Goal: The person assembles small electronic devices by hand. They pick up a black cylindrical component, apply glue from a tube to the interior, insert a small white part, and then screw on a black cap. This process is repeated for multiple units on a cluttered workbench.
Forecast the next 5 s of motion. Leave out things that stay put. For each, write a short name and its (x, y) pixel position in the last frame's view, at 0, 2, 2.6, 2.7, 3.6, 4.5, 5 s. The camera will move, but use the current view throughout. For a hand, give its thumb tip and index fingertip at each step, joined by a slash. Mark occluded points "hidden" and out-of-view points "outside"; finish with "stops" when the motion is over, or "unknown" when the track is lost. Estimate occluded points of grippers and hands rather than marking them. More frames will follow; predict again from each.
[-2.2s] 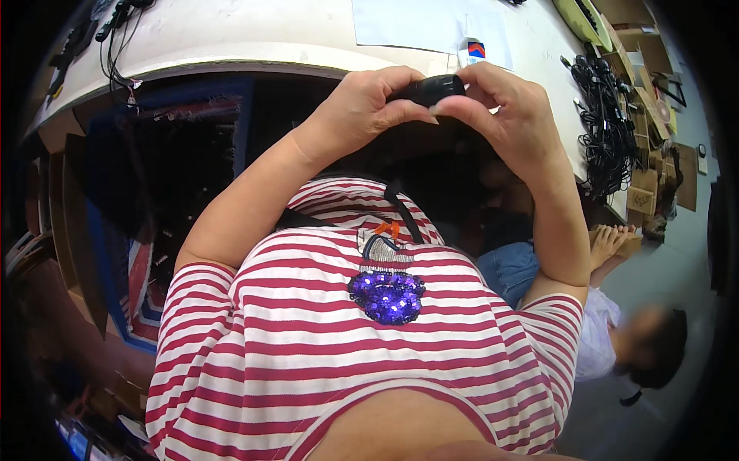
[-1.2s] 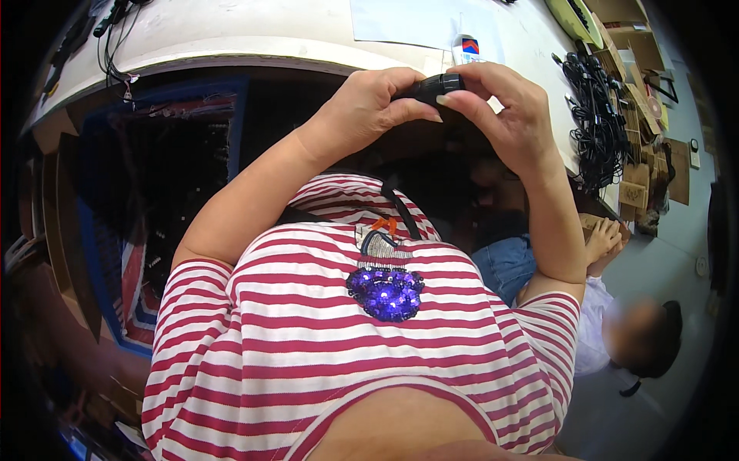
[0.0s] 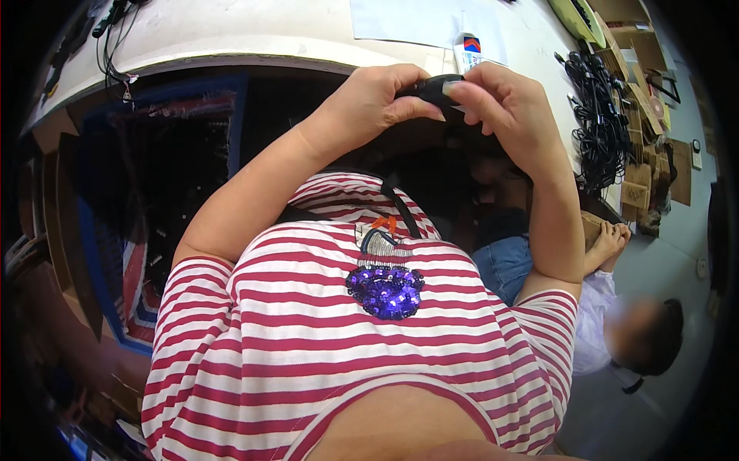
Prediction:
left hand: (434, 111)/(431, 94) (373, 7)/(402, 12) (283, 56)/(299, 46) (298, 61)/(306, 50) outside unknown

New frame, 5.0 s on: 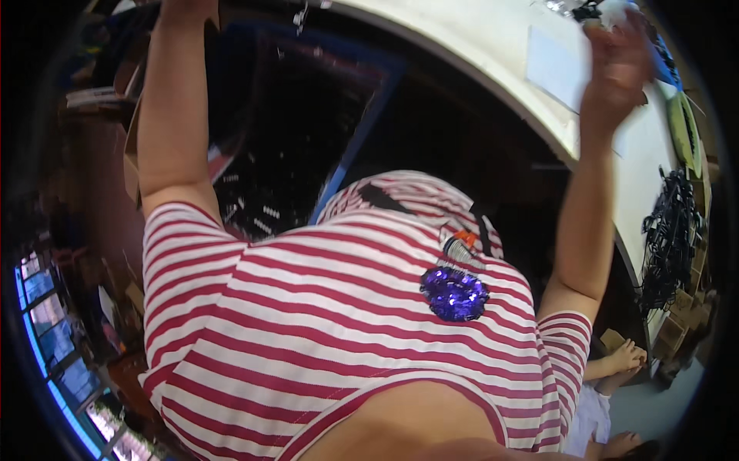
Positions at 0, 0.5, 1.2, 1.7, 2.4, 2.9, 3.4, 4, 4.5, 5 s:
black gooseneck lamp with cable: outside (441, 61) (453, 107) (414, 67) (327, 7) (469, 139) (478, 176) (501, 190) (500, 207) (503, 210)
left hand: outside (387, 14)/outside (385, 9)/(436, 21) (410, 48)/(432, 14) outside (491, 168)/(498, 135) (484, 197)/(496, 172) (492, 156)/(485, 157) (485, 183)/(481, 176) (489, 187)/(485, 181)
right hand: (588, 30)/(607, 24) (481, 113)/(492, 118) (466, 166)/(475, 169) (473, 183)/(473, 178) (483, 192)/(483, 185) (534, 173)/(536, 151) (494, 169)/(495, 161) (495, 184)/(502, 178) (505, 202)/(502, 195) (504, 202)/(499, 203)

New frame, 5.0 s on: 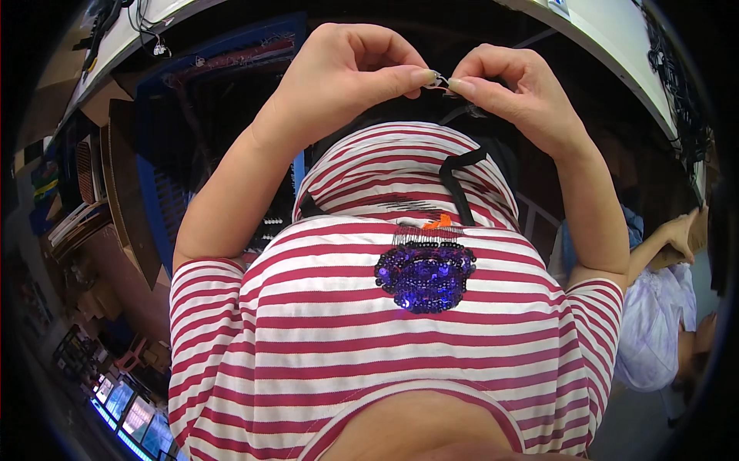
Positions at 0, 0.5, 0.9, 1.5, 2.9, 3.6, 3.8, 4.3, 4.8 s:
black gooseneck lamp with cable: (464, 99) (456, 70) (458, 78) (451, 64) (393, 1) outside (441, 6) (450, 33) (452, 36)
white glue tube: (558, 6) (558, 6) (558, 6) (558, 6) (558, 6) (508, 22) (505, 32) (501, 60) (498, 62)
left hand: (425, 80)/(420, 76) (422, 43)/(430, 43) (431, 57)/(427, 61) (435, 37)/(429, 48) (433, 9)/(432, 11) (491, 6)/outside (487, 26)/(486, 15) (491, 59)/(486, 44) (493, 60)/(486, 50)
right hand: (458, 88)/(458, 94) (444, 69)/(441, 47) (454, 71)/(443, 62) (451, 66)/(450, 57) (524, 14)/outside outside/(513, 9) (501, 16)/(499, 22) (492, 46)/(492, 58) (490, 47)/(495, 66)

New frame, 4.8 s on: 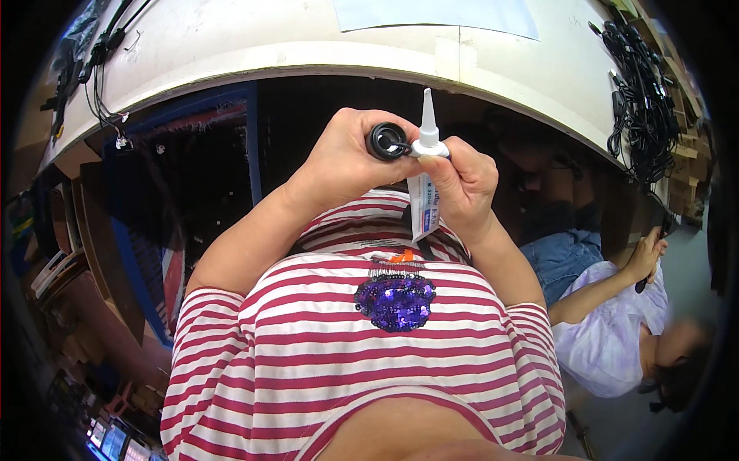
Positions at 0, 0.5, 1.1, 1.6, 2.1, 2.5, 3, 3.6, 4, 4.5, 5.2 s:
black gooseneck lamp with cable: (387, 142) (387, 141) (379, 126) (380, 133) (379, 131) (386, 122) (390, 93) (398, 64) (401, 60) (400, 112) (415, 127)
white glue tube: (425, 184) (427, 185) (489, 202) (488, 197) (473, 203) (491, 193) (480, 50) (483, 44) stops
left hand: (425, 167)/(420, 149) (425, 168)/(418, 152) (413, 178)/(418, 139) (402, 181)/(410, 146) (399, 177)/(411, 141) (416, 167)/(426, 131) (396, 126)/(417, 84) (429, 96)/(429, 12) (447, 104)/(453, 27) (419, 161)/(441, 98) (415, 139)/(435, 125)
right hand: (421, 157)/(428, 168) (420, 154)/(434, 168) (478, 161)/(471, 183) (457, 141)/(460, 182) (442, 141)/(436, 171) (459, 137)/(452, 177) (482, 3)/(484, 17) (366, 154)/(358, 138) (368, 152)/(368, 151) (388, 134)/(384, 138) (393, 144)/(386, 139)

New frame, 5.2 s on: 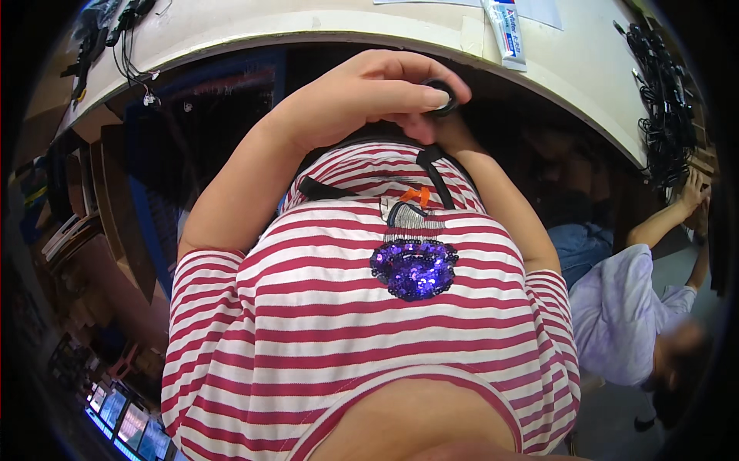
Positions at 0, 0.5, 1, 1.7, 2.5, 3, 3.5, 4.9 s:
black gooseneck lamp with cable: (439, 99) (389, 41) (270, 20) (277, 9) (371, 8) (393, 15) (383, 14) (435, 63)
small clear lens: hidden hidden hidden outside outside (400, 8) (391, 8) hidden
black screw cap: hidden hidden hidden hidden hidden hidden outside (464, 54)
left hand: (436, 100)/(457, 93) (376, 50)/(398, 15) (295, 36)/outside (268, 29)/outside (381, 27)/(393, 15) (389, 42)/(407, 20) (381, 40)/(399, 21) (442, 87)/(446, 74)
right hand: (417, 117)/(410, 111) (405, 136)/(399, 124) outside outside outside outside outside (468, 82)/(458, 29)

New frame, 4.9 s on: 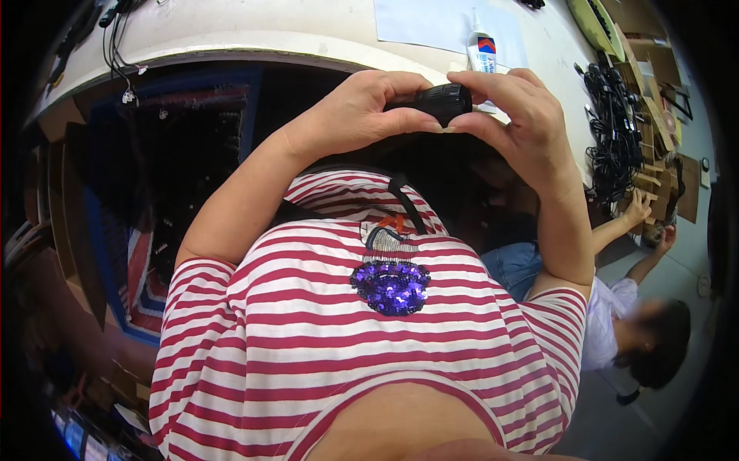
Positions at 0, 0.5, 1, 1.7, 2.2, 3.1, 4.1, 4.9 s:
black gooseneck lamp with cable: (430, 104) (437, 101) (448, 105) (447, 116) (446, 116) (442, 99) (393, 61) (455, 116)
black screw cap: (460, 100) (467, 97) (478, 101) (476, 115) (474, 113) (468, 93) outside (469, 118)
left hand: (432, 125)/(433, 113) (443, 124)/(438, 116) (453, 127)/(449, 110) (456, 139)/(450, 122) (451, 138)/(451, 116) (452, 126)/(441, 101) outside/(422, 5) (464, 139)/(466, 114)
right hand: (458, 124)/(459, 78) (467, 121)/(467, 79) (470, 124)/(474, 81) (473, 131)/(471, 90) (467, 131)/(466, 92) (460, 109)/(471, 87) (427, 191)/(415, 170) (441, 142)/(468, 107)

